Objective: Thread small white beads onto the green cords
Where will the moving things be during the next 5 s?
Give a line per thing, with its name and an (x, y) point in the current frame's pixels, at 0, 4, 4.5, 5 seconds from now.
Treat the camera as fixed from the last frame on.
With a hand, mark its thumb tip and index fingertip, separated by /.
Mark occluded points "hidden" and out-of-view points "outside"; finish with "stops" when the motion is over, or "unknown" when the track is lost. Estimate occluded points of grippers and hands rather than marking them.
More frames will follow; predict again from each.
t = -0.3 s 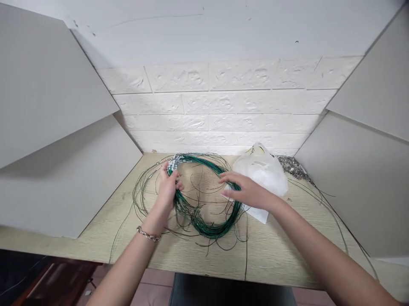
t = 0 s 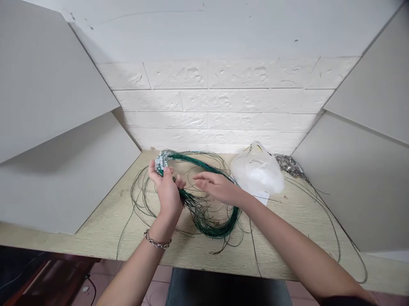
large bundle of green beaded cords: (162, 162) hidden (176, 161) (175, 161)
right hand: (196, 185)/(191, 182) (238, 160)/(221, 173) (226, 178)/(233, 186) (239, 176)/(239, 176)

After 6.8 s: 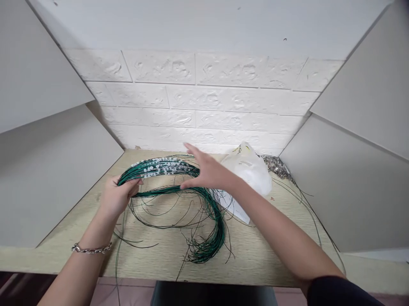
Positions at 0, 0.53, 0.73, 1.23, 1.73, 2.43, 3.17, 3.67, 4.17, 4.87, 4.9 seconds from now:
large bundle of green beaded cords: (161, 167) (153, 169) (168, 178) (182, 190) (172, 209) stops
small bunch of green beaded cords: hidden hidden hidden hidden hidden (185, 186) (174, 155) (134, 98) (195, 158) (197, 143) (199, 142)
right hand: (183, 187)/(183, 145) (175, 166)/(175, 164) (194, 171)/(194, 172) (205, 199)/(202, 191) (188, 219)/(186, 203) (185, 185)/(191, 195) (194, 177)/(192, 176) (196, 198)/(196, 199) (245, 197)/(243, 194) (191, 144)/(204, 156) (193, 142)/(206, 156)

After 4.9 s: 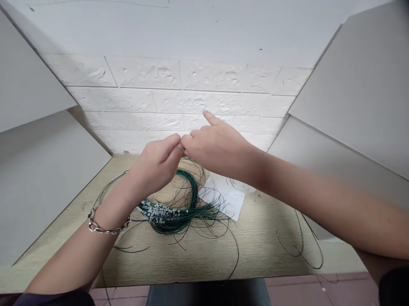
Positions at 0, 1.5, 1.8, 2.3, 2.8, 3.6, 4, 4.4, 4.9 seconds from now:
small bunch of green beaded cords: (182, 146) (194, 183) (197, 205) (205, 200) (221, 175) (216, 172) (215, 174) (217, 180) (189, 180)
left hand: (183, 144)/(175, 159) (168, 181)/(174, 185) (194, 211)/(188, 219) (205, 200)/(202, 208) (216, 177)/(214, 187) (200, 169)/(201, 171) (200, 172)/(196, 176) (214, 182)/(210, 190) (186, 173)/(188, 174)
right hand: (176, 147)/(190, 159) (223, 177)/(221, 180) (211, 201)/(207, 195) (208, 205)/(208, 195) (219, 180)/(220, 179) (234, 165)/(232, 170) (231, 164)/(229, 168) (222, 180)/(217, 176) (220, 178)/(216, 176)

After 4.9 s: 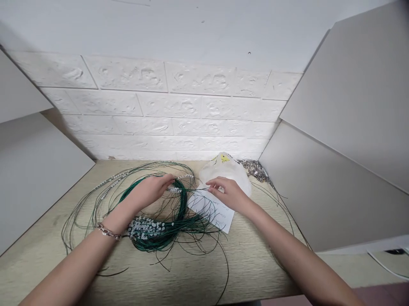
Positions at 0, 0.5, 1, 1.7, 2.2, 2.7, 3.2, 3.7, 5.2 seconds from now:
small bunch of green beaded cords: (176, 190) (186, 217) stops
single green beaded cord: (195, 188) (200, 170) (222, 179) (218, 176) (220, 178) (217, 183) (203, 166) (181, 147) hidden
left hand: (173, 182)/(176, 183) (187, 179)/(189, 179) (214, 181)/(214, 183) (205, 178)/(205, 183) (210, 181)/(210, 186) (212, 183)/(214, 188) (193, 167)/(195, 173) (172, 159)/(176, 146) (189, 203)/(186, 210)
right hand: (210, 188)/(205, 185) (210, 182)/(207, 169) (225, 182)/(222, 182) (232, 181)/(231, 185) (241, 174)/(232, 168) (219, 185)/(217, 185) (229, 182)/(224, 181) (221, 188)/(214, 186) (193, 196)/(192, 195)

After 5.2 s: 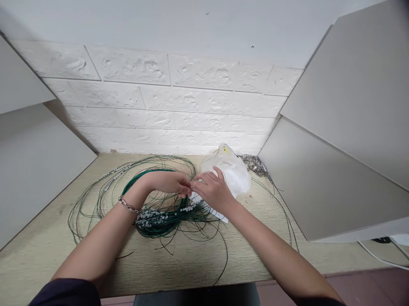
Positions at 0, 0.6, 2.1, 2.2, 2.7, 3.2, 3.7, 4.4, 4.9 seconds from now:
single green beaded cord: (192, 187) (204, 180) (226, 171) (227, 168) (226, 170) (224, 170) (221, 170) (221, 174) (218, 162)
left hand: (191, 193)/(188, 200) (207, 181)/(195, 189) (224, 172)/(219, 179) (223, 170)/(219, 177) (220, 169)/(219, 175) (220, 170)/(215, 176) (215, 168)/(211, 173) (220, 174)/(218, 180) (212, 161)/(211, 166)
right hand: (194, 187)/(194, 186) (206, 185)/(206, 180) (230, 173)/(227, 169) (232, 173)/(229, 171) (233, 172)/(231, 174) (228, 174)/(225, 168) (228, 173)/(225, 173) (221, 179)/(219, 176) (230, 174)/(225, 172)

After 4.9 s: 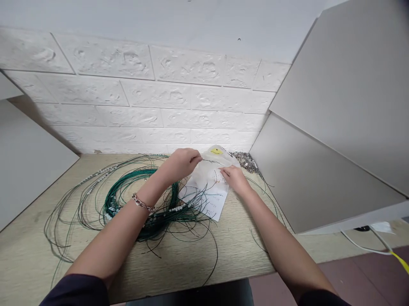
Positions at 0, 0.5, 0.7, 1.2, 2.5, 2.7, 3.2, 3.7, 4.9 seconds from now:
single green beaded cord: (208, 161) (162, 155) hidden hidden hidden hidden hidden hidden hidden
single green beaded cord: hidden hidden hidden hidden (205, 173) (205, 167) (212, 164) (209, 168) (207, 165)
left hand: (201, 160)/(200, 165) (158, 150)/(159, 147) (166, 163)/(162, 145) (193, 170)/(188, 180) (209, 167)/(191, 176) (203, 155)/(180, 165) (202, 163)/(192, 168) (200, 165)/(193, 172) (200, 161)/(194, 167)
right hand: (222, 172)/(216, 171) (216, 173)/(220, 179) (193, 197)/(194, 197) (189, 197)/(188, 200) (213, 175)/(209, 174) (215, 173)/(212, 172) (223, 168)/(219, 165) (219, 173)/(220, 178) (216, 171)/(215, 173)

